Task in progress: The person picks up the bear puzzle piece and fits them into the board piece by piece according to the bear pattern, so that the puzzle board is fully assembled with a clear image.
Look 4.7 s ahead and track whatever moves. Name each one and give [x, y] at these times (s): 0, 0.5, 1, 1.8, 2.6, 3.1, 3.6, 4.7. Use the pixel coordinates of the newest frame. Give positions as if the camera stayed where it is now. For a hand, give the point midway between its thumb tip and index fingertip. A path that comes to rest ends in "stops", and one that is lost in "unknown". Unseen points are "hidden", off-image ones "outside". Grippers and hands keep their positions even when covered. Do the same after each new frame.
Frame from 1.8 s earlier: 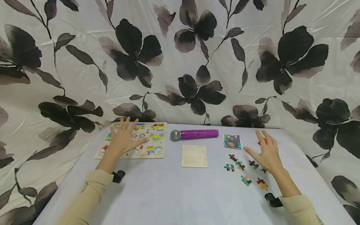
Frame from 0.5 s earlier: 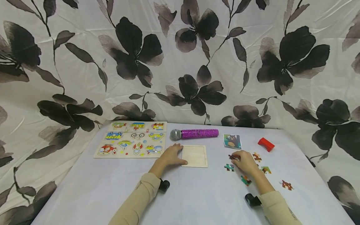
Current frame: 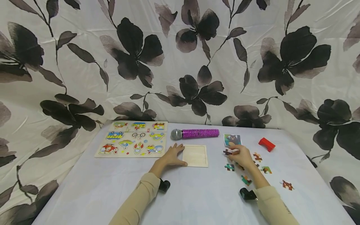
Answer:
dark purple puzzle piece: [227, 152] [220, 142] [213, 141] [202, 143] [200, 147] stops
right hand: [223, 151] [215, 143] [207, 140] [199, 142] [194, 146] [194, 150] [193, 151] [196, 149]

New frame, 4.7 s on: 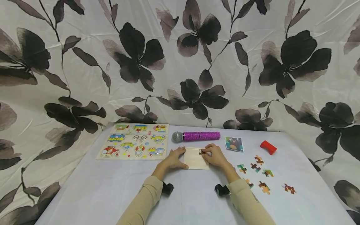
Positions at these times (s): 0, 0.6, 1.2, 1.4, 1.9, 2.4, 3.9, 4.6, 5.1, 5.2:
orange-brown puzzle piece: [259, 160] [259, 160] [259, 159] [258, 159] [259, 154] [246, 141] [195, 155] stops
right hand: [197, 152] [215, 149] [253, 160] [253, 161] [253, 154] [241, 141] [191, 150] [189, 157] stops

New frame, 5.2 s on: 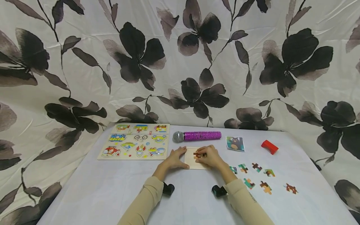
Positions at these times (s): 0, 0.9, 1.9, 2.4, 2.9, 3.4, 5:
teal and purple puzzle piece: [233, 170] [233, 170] [230, 166] [223, 149] [216, 143] [214, 145] [203, 162]
right hand: [191, 156] [221, 156] [226, 164] [222, 148] [215, 142] [210, 144] [199, 162]

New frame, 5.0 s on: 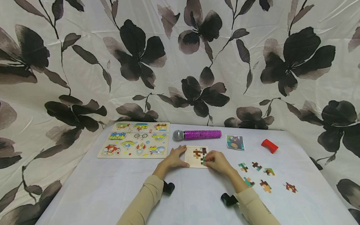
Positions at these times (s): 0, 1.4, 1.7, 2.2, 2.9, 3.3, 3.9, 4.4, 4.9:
green and brown puzzle piece: [243, 167] [242, 166] [242, 166] [238, 153] [226, 139] [221, 138] [207, 136] [204, 141] [204, 141]
right hand: [199, 161] [235, 164] [235, 166] [234, 150] [224, 140] [218, 136] [205, 135] [201, 137] [200, 137]

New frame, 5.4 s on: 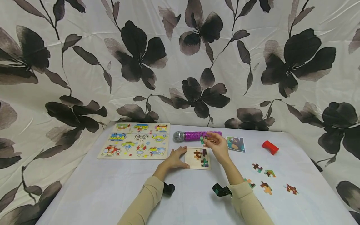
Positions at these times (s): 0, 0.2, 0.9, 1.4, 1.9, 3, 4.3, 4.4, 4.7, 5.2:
green and brown puzzle piece: [204, 140] [202, 140] [191, 154] stops
right hand: [199, 137] [198, 138] [186, 152] [184, 155] [191, 155] stops

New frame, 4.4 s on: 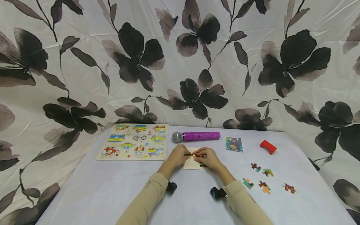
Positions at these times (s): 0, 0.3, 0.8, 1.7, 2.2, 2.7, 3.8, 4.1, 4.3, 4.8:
right hand: [190, 156] [190, 156] [190, 155] [193, 151] [192, 152] [195, 151] [191, 153] [196, 152] [197, 152] [193, 153]

